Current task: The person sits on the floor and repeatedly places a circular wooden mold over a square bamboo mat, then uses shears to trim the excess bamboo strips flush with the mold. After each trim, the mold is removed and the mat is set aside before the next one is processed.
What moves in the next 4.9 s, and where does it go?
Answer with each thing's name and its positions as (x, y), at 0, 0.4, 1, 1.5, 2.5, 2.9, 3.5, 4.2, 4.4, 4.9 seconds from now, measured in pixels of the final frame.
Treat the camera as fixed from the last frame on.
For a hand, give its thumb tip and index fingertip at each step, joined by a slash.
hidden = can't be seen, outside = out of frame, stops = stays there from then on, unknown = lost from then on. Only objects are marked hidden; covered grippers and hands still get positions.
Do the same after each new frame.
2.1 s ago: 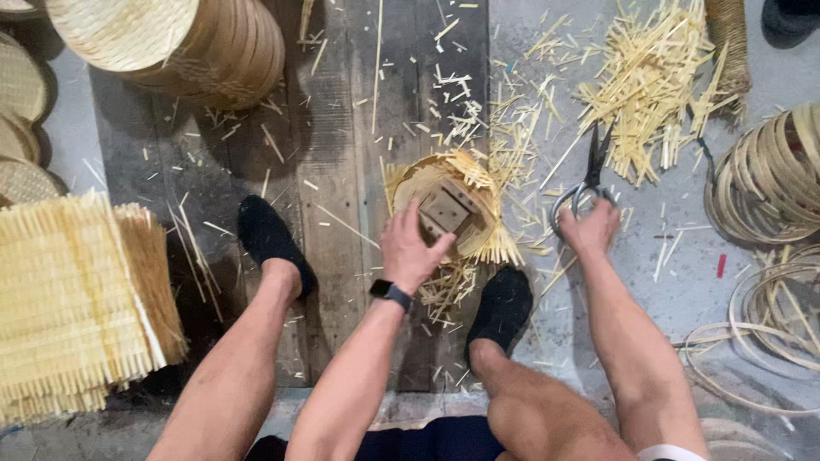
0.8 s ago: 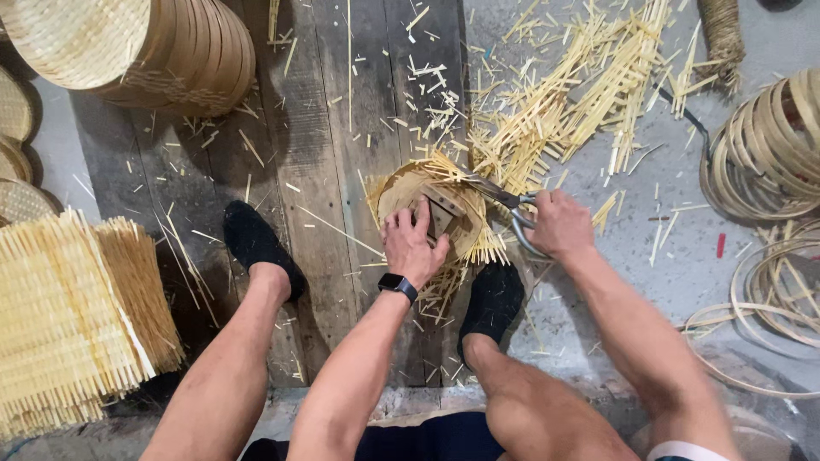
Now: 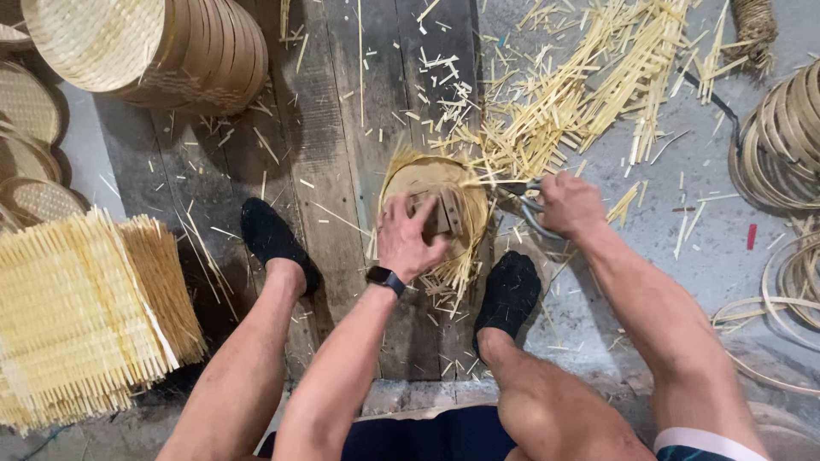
large metal shears: (518, 190) (497, 181) (512, 183) (516, 185) (511, 207) (511, 202) (503, 191) (489, 187) (502, 193) (499, 192)
left hand: (438, 241)/(431, 191) (462, 225)/(400, 185) (450, 242)/(421, 181) (445, 252)/(432, 186) (461, 252)/(415, 191) (452, 253)/(420, 190) (447, 261)/(436, 193) (463, 219)/(419, 195) (467, 231)/(429, 200) (462, 227)/(400, 199)
right hand: (537, 201)/(551, 193) (523, 189)/(530, 178) (530, 197)/(548, 185) (523, 197)/(546, 192) (514, 227)/(546, 207) (537, 210)/(543, 200) (512, 205)/(536, 189) (509, 193)/(522, 181) (524, 201)/(536, 194) (516, 199)/(537, 195)

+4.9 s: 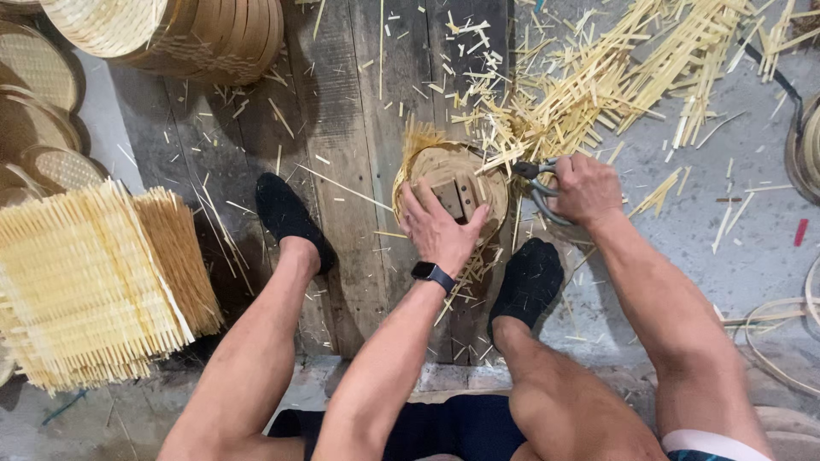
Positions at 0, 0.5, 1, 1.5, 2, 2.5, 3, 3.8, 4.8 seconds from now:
large metal shears: (527, 170) (531, 168) (533, 165) (536, 171) (535, 168) (532, 165) (602, 168) (621, 143) (622, 149)
round wooden mold with handle: (454, 195) (456, 195) (459, 195) (461, 197) (457, 195) (459, 197) (457, 198) (458, 199) (467, 219)
round woven bamboo tray: (451, 195) (452, 196) (457, 195) (458, 197) (456, 195) (458, 197) (456, 198) (455, 201) (471, 215)
woven bamboo offcut: hidden hidden hidden (518, 147) (534, 169) (503, 178) (669, 111) stops
left hand: (483, 208)/(418, 177) (477, 219)/(458, 180) (475, 228)/(434, 170) (468, 236)/(452, 167) (481, 225)/(449, 165) (469, 239)/(474, 172) (465, 233)/(471, 170) (447, 197)/(439, 151) (485, 166)/(482, 160)
right hand: (545, 178)/(568, 174) (560, 175)/(571, 169) (550, 170)/(571, 163) (543, 179)/(568, 158) (554, 188)/(575, 161) (545, 180)/(568, 160) (595, 190)/(620, 195) (608, 176)/(636, 160) (511, 194)/(517, 192)

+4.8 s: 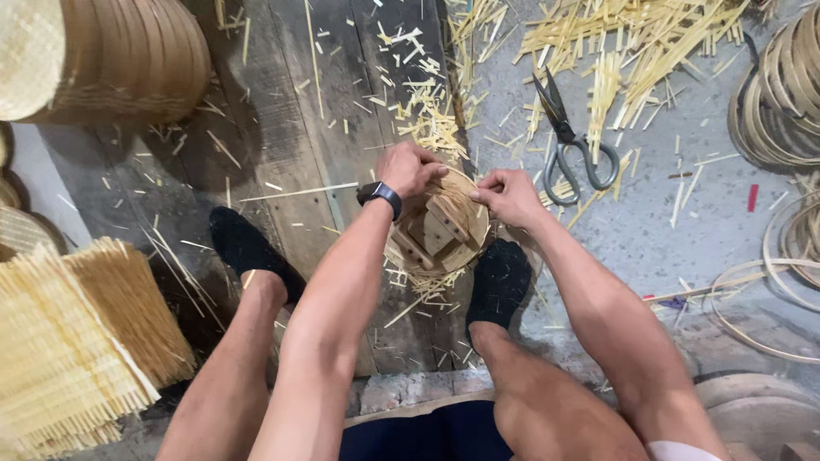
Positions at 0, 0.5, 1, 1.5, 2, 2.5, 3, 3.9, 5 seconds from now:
round wooden mold with handle: (433, 224) (436, 222) (434, 221) (438, 209) (437, 204) (458, 202) (457, 201) (461, 220) (544, 197)
round woven bamboo tray: (434, 220) (436, 215) (434, 216) (440, 208) (438, 202) (439, 197) (439, 191) (422, 195) (414, 207)
left hand: (442, 170)/(438, 163) (386, 182)/(382, 187) (385, 205)/(375, 199) (417, 259)/(426, 261) (431, 254)/(434, 260) (418, 253)/(403, 224) (422, 193)/(421, 182) (364, 177)/(383, 187) (369, 242)/(364, 233)
right hand: (472, 193)/(478, 191) (486, 213)/(488, 208) (483, 215)/(488, 218) (478, 234)/(473, 234) (477, 227)/(478, 230) (449, 234)/(497, 179) (445, 235)/(499, 184) (458, 248)/(506, 194) (547, 225)/(584, 185)

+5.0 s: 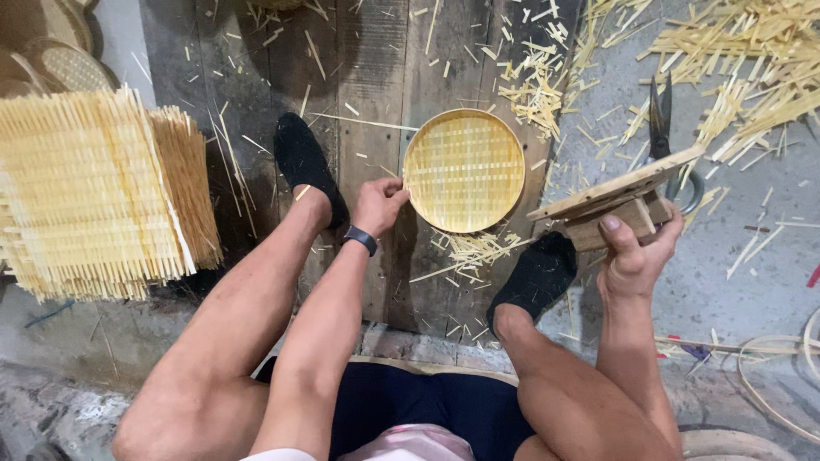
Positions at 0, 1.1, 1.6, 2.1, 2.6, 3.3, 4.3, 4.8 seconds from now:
round wooden mold with handle: (618, 195) (587, 195) (474, 163) (483, 145) (484, 134) (489, 140) hidden hidden
square woven bamboo mat: (85, 190) (85, 190) (85, 190) (45, 189) (45, 189) outside (489, 145) (481, 137)
left hand: (406, 192)/(402, 182) (513, 129)/(510, 136) (419, 139)/(412, 123) (170, 162)/(80, 146) (162, 167)/(93, 160) outside (418, 147)/(411, 138) (396, 140)/(385, 129)
right hand: (613, 222)/(658, 195) (603, 229)/(617, 183) (522, 175)/(514, 170) (527, 174)/(512, 169) (528, 176)/(511, 179) (568, 189)/(546, 190) (539, 166)/(550, 153) (627, 168)/(646, 158)

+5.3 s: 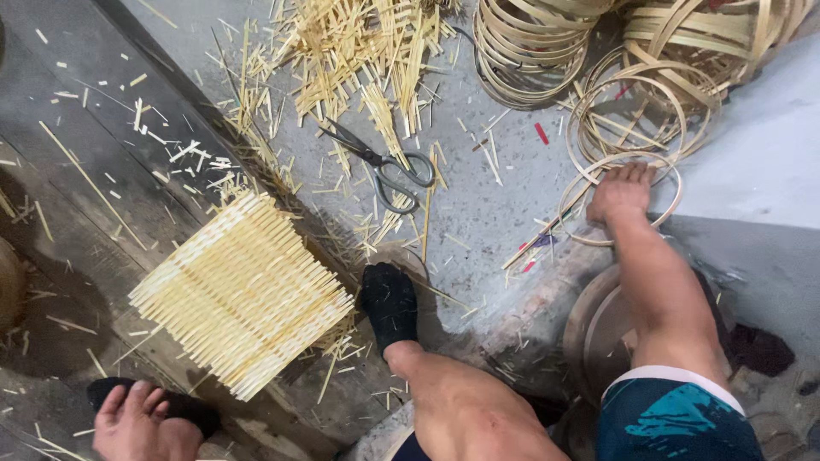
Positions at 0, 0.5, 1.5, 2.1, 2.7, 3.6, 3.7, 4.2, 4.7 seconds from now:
thin bamboo hoop: hidden hidden (491, 188) (443, 168) (260, 354) (239, 377) (219, 362) (247, 304) (258, 297)
bundle of bamboo hoops: (634, 134) (620, 138) (492, 191) (496, 215) stops
left hand: (140, 380)/(117, 383) (128, 394)/(103, 402) (121, 392)/(109, 389) (129, 373)/(117, 362) (130, 376)/(163, 333) (112, 385)/(147, 390) (109, 389)/(145, 378) (187, 343)/(185, 333) (210, 334)/(205, 332)
right hand: (597, 208)/(622, 165) (576, 178)/(613, 122) (480, 220)/(481, 206) (507, 148)/(513, 147) (266, 283)/(285, 278) (225, 292)/(275, 310) (238, 287)/(255, 302) (277, 262)/(291, 246) (297, 256)/(295, 238)

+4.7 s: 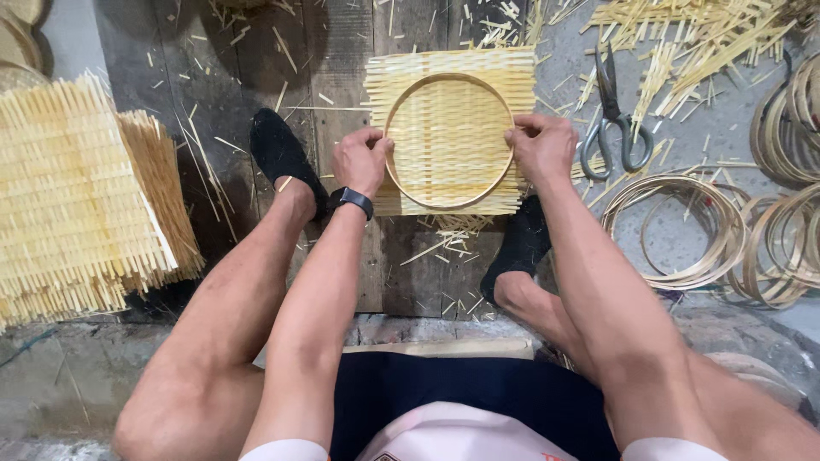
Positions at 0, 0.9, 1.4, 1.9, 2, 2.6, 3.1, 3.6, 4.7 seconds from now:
square woven bamboo mat: (450, 132) (450, 132) (450, 132) (462, 123) (461, 122) (451, 129) (455, 138) (448, 147) (446, 154)
thin bamboo hoop: (448, 141) (450, 138) (449, 149) (460, 141) (459, 141) (451, 142) (454, 147) (447, 155) (450, 158)
left hand: (388, 139)/(381, 135) (390, 137)/(383, 132) (389, 141)/(383, 136) (443, 86)/(437, 86) (443, 85)/(438, 87) (443, 80)/(440, 83) (448, 80)/(436, 94) (446, 85)/(432, 99) (396, 126)/(392, 138)
right hand: (510, 133)/(518, 118) (511, 128)/(516, 119) (507, 139)/(515, 129) (423, 208)/(422, 165) (425, 214)/(423, 171) (462, 100)/(461, 80) (480, 89)/(480, 91) (481, 94)/(482, 116) (431, 98)/(454, 85)

